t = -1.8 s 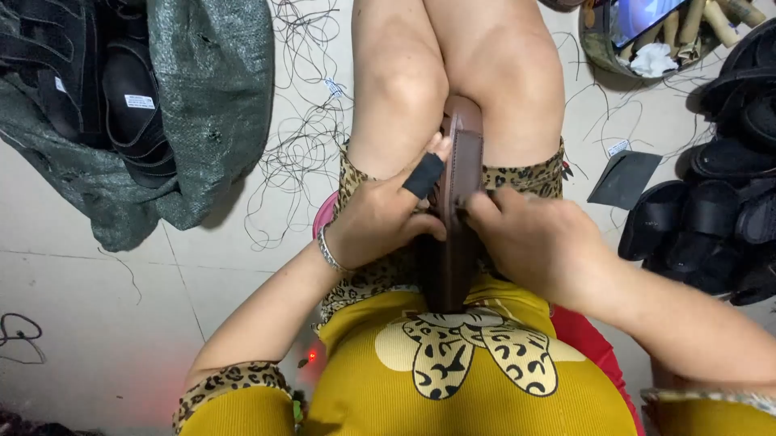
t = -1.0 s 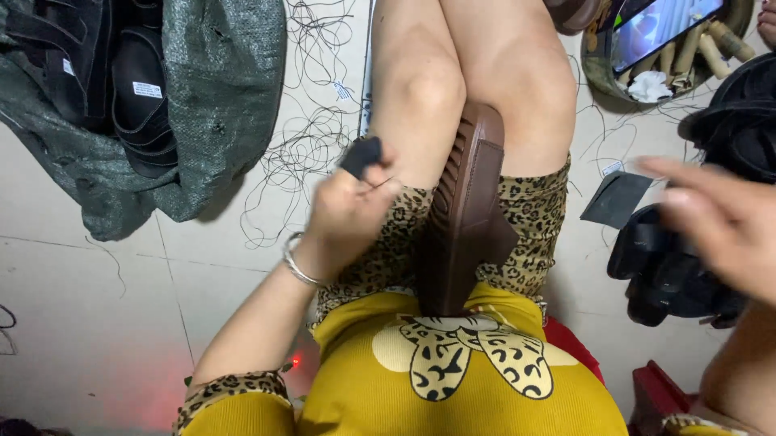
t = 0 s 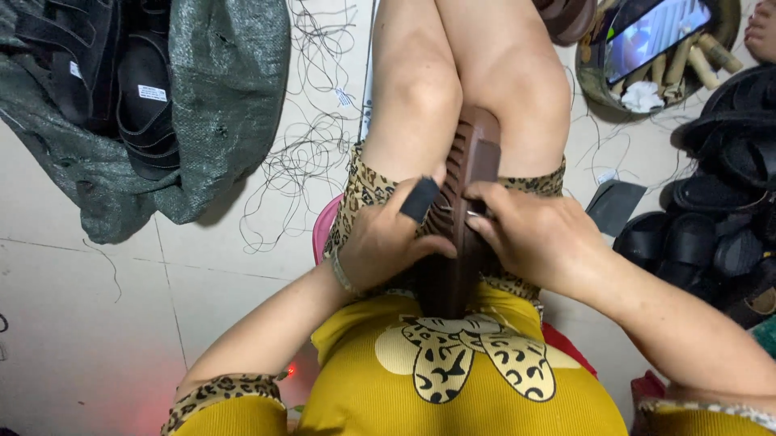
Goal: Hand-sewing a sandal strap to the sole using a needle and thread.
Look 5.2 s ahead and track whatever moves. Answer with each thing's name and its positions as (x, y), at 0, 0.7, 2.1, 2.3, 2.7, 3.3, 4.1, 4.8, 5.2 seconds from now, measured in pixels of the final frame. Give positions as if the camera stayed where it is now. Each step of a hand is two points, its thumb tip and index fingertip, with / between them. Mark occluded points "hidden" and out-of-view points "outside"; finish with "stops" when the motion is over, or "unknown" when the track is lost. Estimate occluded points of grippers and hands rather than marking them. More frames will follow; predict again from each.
brown sandal: (463, 213) (462, 213) (462, 213) (462, 213) (471, 213) (477, 205) (466, 210) stops
sewing awl needle: (473, 214) (575, 234) hidden hidden hidden hidden (471, 210) (485, 210) (577, 203)
dark sewing thread: hidden (423, 194) hidden hidden hidden (419, 164) (536, 146) stops
left hand: (456, 255)/(439, 170) (417, 202)/(413, 174) (476, 266)/(478, 263) (422, 220)/(437, 229) (443, 228)/(463, 231) (375, 27)/(405, 55) (452, 250)/(458, 147) (457, 201)/(449, 197) (437, 194)/(439, 184)
right hand: (476, 224)/(474, 191) (591, 248)/(567, 203) (495, 232)/(478, 214) (475, 228)/(483, 217) (540, 216)/(545, 169) (550, 186)/(552, 229) (517, 249)/(482, 209) (489, 222)/(485, 188) (589, 213)/(560, 190)

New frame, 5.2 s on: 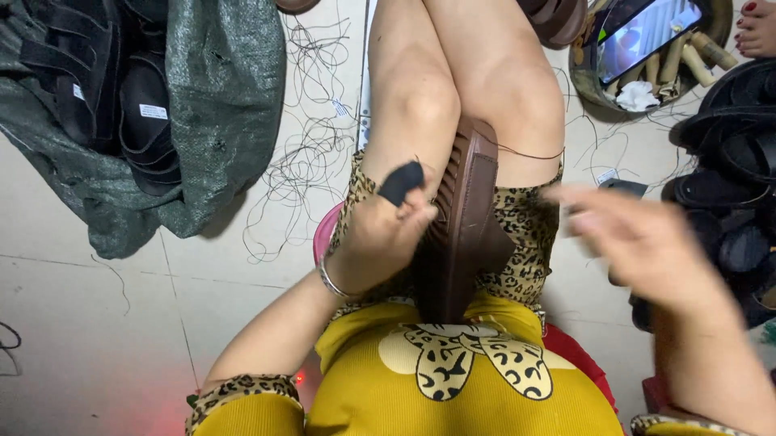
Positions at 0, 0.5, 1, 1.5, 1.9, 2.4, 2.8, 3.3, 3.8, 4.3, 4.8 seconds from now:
sewing awl needle: (570, 210) (470, 216) (486, 222) (531, 216) hidden hidden hidden hidden hidden (465, 209) (470, 204)
dark sewing thread: (529, 155) (526, 155) (531, 158) (527, 149) (523, 156) (526, 159) (536, 177) (435, 177) (403, 169) (535, 176) (535, 176)
left hand: (429, 205)/(432, 195) (448, 235)/(452, 203) (458, 222)/(463, 211) (454, 234)/(437, 228) (471, 238)/(438, 255) (481, 238)/(454, 248) (430, 216)/(433, 184) (438, 154)/(439, 120) (325, 66)/(335, 86) (443, 250)/(446, 154) (453, 248)/(434, 161)
right hand: (581, 220)/(553, 197) (509, 244)/(482, 212) (500, 231)/(488, 204) (498, 228)/(501, 241) (505, 217)/(479, 218) (501, 211)/(476, 203) (616, 141)/(630, 116) (518, 253)/(536, 257) (579, 165)/(576, 147) (506, 232)/(478, 208) (474, 214)/(467, 182)

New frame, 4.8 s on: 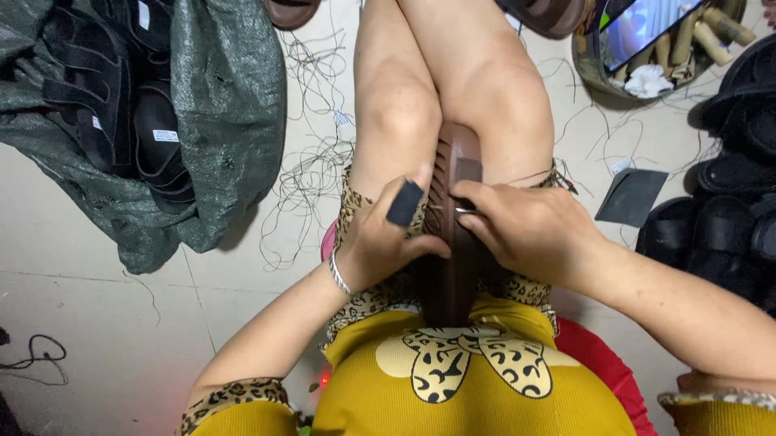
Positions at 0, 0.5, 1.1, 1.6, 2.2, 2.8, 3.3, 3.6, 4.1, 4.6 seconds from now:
brown sandal: (452, 225) (462, 224) (458, 230) (458, 230) (458, 230) (461, 229) (455, 226) (457, 228) (457, 228) (468, 229)
sewing awl needle: (463, 211) (486, 219) (529, 238) (489, 221) hidden hidden (486, 212) (465, 209) (471, 201) (498, 214)
dark sewing thread: (527, 178) (528, 184) (527, 184) (532, 184) (518, 180) (555, 139) (540, 179) (539, 183) stops
left hand: (450, 254)/(425, 170) (431, 236)/(438, 218) (410, 213)/(407, 183) (415, 218)/(414, 193) (397, 226)/(403, 201) (440, 261)/(407, 282) (403, 222)/(395, 175) (443, 250)/(446, 155) (445, 234)/(425, 164) (453, 222)/(440, 213)
right hand: (467, 221)/(459, 189) (537, 235)/(508, 214) (496, 260)/(498, 231) (517, 215)/(514, 214) (598, 158)/(615, 127) (540, 176)/(534, 218) (514, 229)/(490, 198) (507, 231)/(476, 208) (468, 211)/(463, 176) (528, 220)/(517, 192)

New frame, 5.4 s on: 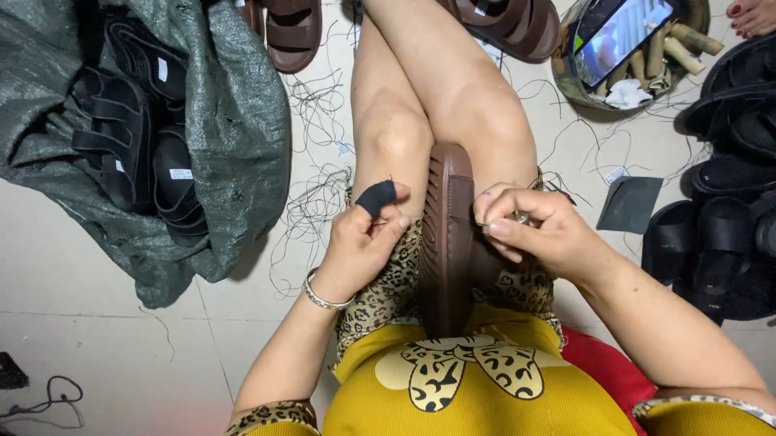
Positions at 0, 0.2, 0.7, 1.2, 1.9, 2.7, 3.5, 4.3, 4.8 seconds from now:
sewing awl needle: (521, 218) (525, 211) (488, 240) hidden hidden (449, 211) (438, 201) (563, 219) (493, 231)
dark sewing thread: (475, 218) (471, 212) (414, 213) (380, 208) (499, 160) (513, 185) hidden (507, 195) (509, 194)
left hand: (404, 217)/(404, 191) (406, 216)/(406, 194) (403, 216)/(403, 197) (296, 202)/(293, 178) (440, 252)/(401, 267) (431, 255)/(425, 166) (449, 242)/(429, 160) (377, 193)/(379, 176) (426, 232)/(419, 224)
right hand: (486, 227)/(486, 238) (489, 227)/(488, 221) (497, 240)/(494, 237) (704, 100)/(712, 79) (500, 182)/(498, 220) (487, 231)/(459, 211) (448, 208)/(448, 186) (565, 226)/(537, 195) (512, 235)/(509, 224)

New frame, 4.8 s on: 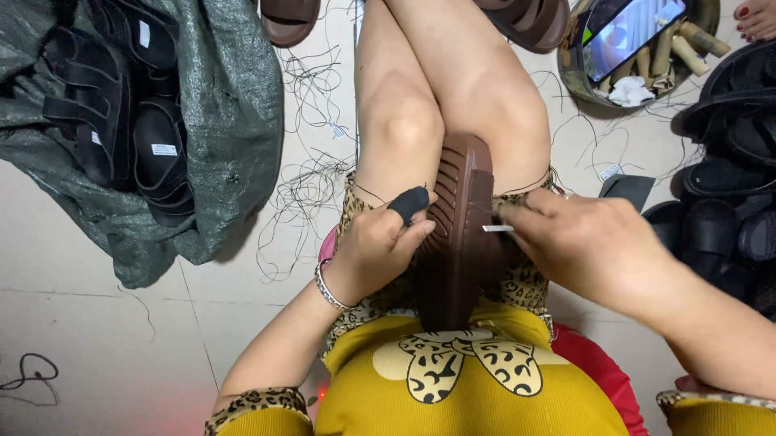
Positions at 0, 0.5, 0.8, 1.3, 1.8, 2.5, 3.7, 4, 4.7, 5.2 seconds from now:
brown sandal: (460, 233) (460, 233) (457, 231) (460, 231) (460, 248) (461, 306) (482, 321) (522, 323) (568, 323) (554, 317)
sewing awl needle: (497, 228) (527, 209) (548, 196) (594, 168) (547, 234) (499, 302) (520, 333) (549, 349) (579, 352) (573, 352)
dark sewing thread: (515, 190) (390, 190) (520, 192) (515, 153) hidden hidden hidden hidden hidden hidden
left hand: (429, 226)/(422, 217) (309, 180)/(310, 156) (439, 251)/(413, 270) (430, 255)/(393, 279) (266, 217)/(277, 201) (280, 270)/(284, 256) (297, 244)/(292, 242) (289, 234)/(283, 239) (251, 236)/(237, 241) (335, 220)/(317, 196)

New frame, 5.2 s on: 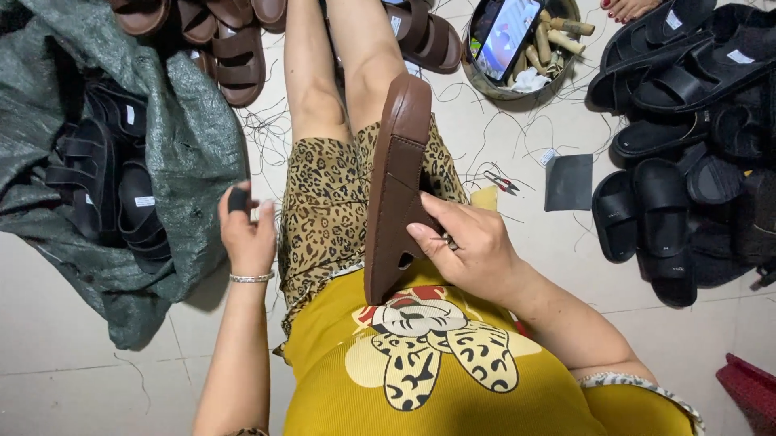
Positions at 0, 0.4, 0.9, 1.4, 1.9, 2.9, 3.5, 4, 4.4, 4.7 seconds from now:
brown sandal: (396, 190) (384, 202) (361, 178) (318, 136) (314, 137) (316, 122) (334, 128) (324, 118) stops
sewing awl needle: (447, 240) (440, 238) (421, 179) (365, 143) (357, 142) (365, 129) (388, 139) (420, 122) (386, 149) (390, 125)
dark sewing thread: hidden hidden hidden hidden hidden (322, 135) (343, 141) (296, 138) (290, 128) (283, 116)
left hand: (270, 208)/(251, 189) (378, 271)/(347, 185) (386, 251)/(353, 194) (346, 173)/(339, 88) (347, 180)/(343, 95) (334, 147)/(325, 142) (337, 144)/(340, 130) (358, 148)/(351, 173) (322, 188)/(322, 197) (288, 159)/(306, 180)
right hand: (419, 228)/(419, 200) (408, 224)/(404, 196) (413, 178)/(410, 156) (387, 155)/(369, 134) (390, 149)/(362, 140) (370, 136)/(357, 106) (419, 136)/(390, 117) (395, 126)/(404, 145) (358, 158)/(348, 165) (365, 139)/(354, 146)

